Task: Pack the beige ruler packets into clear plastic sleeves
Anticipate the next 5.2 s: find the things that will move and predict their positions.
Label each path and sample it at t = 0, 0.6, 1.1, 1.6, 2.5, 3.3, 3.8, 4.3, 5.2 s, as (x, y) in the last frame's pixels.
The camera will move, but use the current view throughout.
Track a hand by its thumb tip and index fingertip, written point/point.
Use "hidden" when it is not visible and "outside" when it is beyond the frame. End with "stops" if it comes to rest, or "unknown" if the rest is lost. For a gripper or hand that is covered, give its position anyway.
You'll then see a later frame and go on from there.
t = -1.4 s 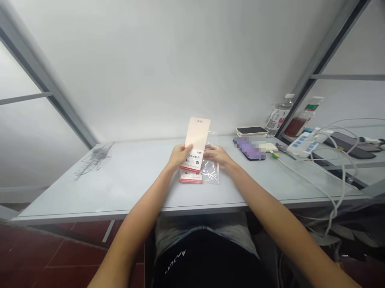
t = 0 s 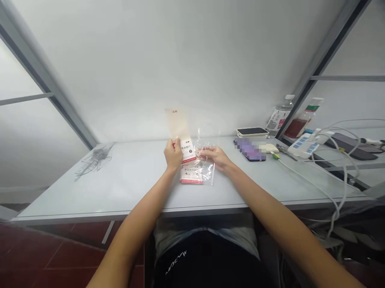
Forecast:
beige ruler packet with red and white label: (182, 138) (189, 141) (189, 142) (188, 141) (185, 138) (195, 151) (191, 161) (192, 163) (194, 169)
clear plastic sleeve: (205, 158) (212, 154) (205, 161) (208, 156) (204, 157) (210, 160) (206, 158) (206, 161) (209, 166)
left hand: (178, 139)/(177, 149) (186, 142)/(185, 150) (185, 143)/(184, 150) (185, 142)/(184, 148) (182, 141)/(181, 148) (196, 151)/(196, 153) (188, 145)/(189, 148) (190, 148)/(190, 147) (193, 155)/(193, 151)
right hand: (200, 153)/(200, 150) (202, 149)/(204, 147) (201, 150)/(202, 147) (200, 151)/(202, 148) (199, 152)/(199, 150) (204, 148)/(206, 144) (198, 155)/(197, 148) (199, 155)/(197, 151) (199, 154)/(197, 151)

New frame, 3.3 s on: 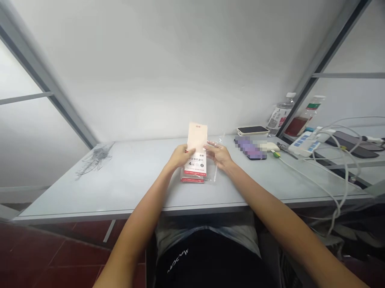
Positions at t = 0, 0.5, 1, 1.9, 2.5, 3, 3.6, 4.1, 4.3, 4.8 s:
beige ruler packet with red and white label: (196, 150) (192, 160) (193, 162) (195, 168) (195, 167) (195, 167) (199, 153) stops
clear plastic sleeve: (211, 158) (207, 156) (206, 160) (209, 164) (208, 166) (204, 166) (202, 155) stops
left hand: (197, 150)/(196, 152) (188, 143)/(190, 147) (191, 146)/(191, 146) (194, 153)/(194, 149) (197, 151)/(194, 148) unknown
right hand: (204, 147)/(207, 142) (199, 154)/(198, 146) (199, 153)/(198, 149) (200, 152)/(198, 150) (198, 155)/(198, 151) (197, 156)/(195, 153) (201, 149)/(199, 149) (201, 154)/(201, 152) stops

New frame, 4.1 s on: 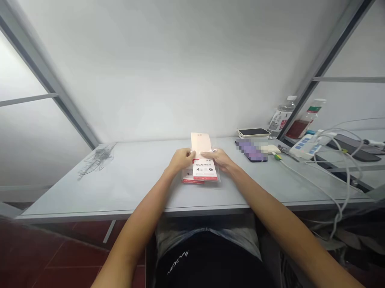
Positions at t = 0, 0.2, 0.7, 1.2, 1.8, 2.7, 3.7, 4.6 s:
left hand: (195, 153)/(189, 161) (197, 153)/(191, 161) (203, 156)/(199, 159) (203, 158)/(200, 162) (198, 147)/(195, 158) (191, 140)/(193, 145) (189, 142)/(187, 144) (197, 150)/(194, 159)
right hand: (202, 156)/(201, 153) (201, 156)/(202, 153) (201, 153)/(202, 153) (204, 150)/(205, 147) (201, 154)/(201, 155) (199, 161)/(197, 157) (198, 167)/(195, 162) (201, 154)/(202, 154)

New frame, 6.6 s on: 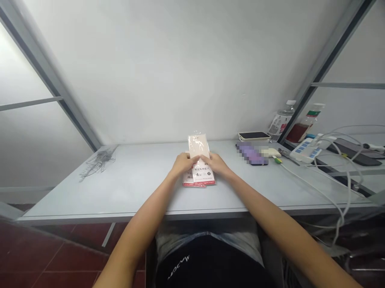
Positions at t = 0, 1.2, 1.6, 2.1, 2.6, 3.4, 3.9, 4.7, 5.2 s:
beige ruler packet with red and white label: (201, 158) (193, 165) (193, 167) (194, 166) (199, 158) (204, 163) stops
clear plastic sleeve: (201, 157) (193, 165) (193, 167) (194, 166) (199, 158) (204, 163) stops
left hand: (199, 158)/(193, 164) (192, 150)/(189, 159) (198, 164)/(187, 162) (187, 161)/(186, 165) (193, 157)/(192, 161) (196, 160)/(196, 168) stops

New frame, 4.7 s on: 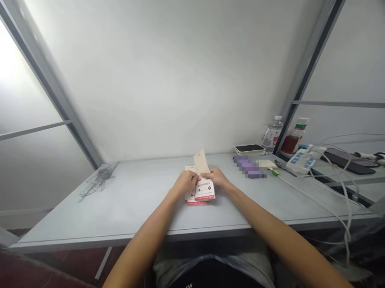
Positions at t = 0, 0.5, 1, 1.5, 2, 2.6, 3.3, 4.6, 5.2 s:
beige ruler packet with red and white label: (203, 176) (203, 175) (202, 172) (205, 169) (200, 169) (167, 177) stops
clear plastic sleeve: (203, 176) (203, 175) (202, 170) (205, 168) (206, 168) (214, 171) (223, 175) (224, 175) hidden
beige ruler packet with red and white label: (191, 194) (191, 194) (191, 194) (191, 194) (191, 194) (191, 194) (196, 184) (194, 179) (201, 175)
clear plastic sleeve: hidden hidden hidden hidden hidden (196, 184) (196, 183) (194, 179) (202, 174)
left hand: (196, 176)/(194, 186) (197, 178)/(196, 185) (194, 169)/(194, 171) (197, 166)/(194, 171) (193, 164)/(190, 168) (160, 176)/(159, 175) (195, 176)/(187, 177) (187, 174)/(187, 177) (197, 172)/(197, 177)
right hand: (202, 176)/(204, 179) (201, 176)/(203, 179) (201, 170)/(200, 173) (202, 168)/(201, 165) (203, 166)/(203, 164) unknown

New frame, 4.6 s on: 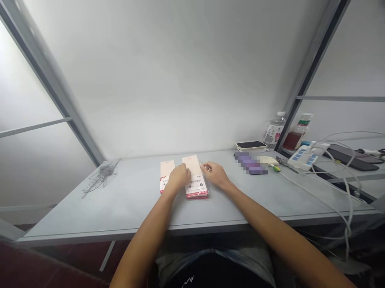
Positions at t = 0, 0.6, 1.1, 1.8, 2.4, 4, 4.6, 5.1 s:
beige ruler packet with red and white label: (195, 175) (202, 171) (203, 171) (203, 173) (204, 170) (171, 175) stops
clear plastic sleeve: (195, 175) (202, 171) (203, 171) (203, 173) (201, 170) (220, 172) (221, 173) hidden
beige ruler packet in clear sleeve: hidden (190, 190) (190, 190) (190, 190) (190, 190) (190, 190) (193, 180) (192, 169)
left hand: (188, 171)/(188, 174) (198, 169)/(198, 174) (197, 172)/(197, 179) (197, 172)/(197, 176) (187, 166)/(188, 162) (168, 174)/(166, 170) (188, 174)/(188, 176) (186, 164)/(188, 168)
right hand: (202, 167)/(203, 171) (201, 168)/(201, 169) (201, 170)/(201, 172) (201, 171)/(201, 173) (201, 167)/(201, 168) (217, 169)/(223, 167) (204, 167)/(202, 169) (200, 162)/(197, 165)

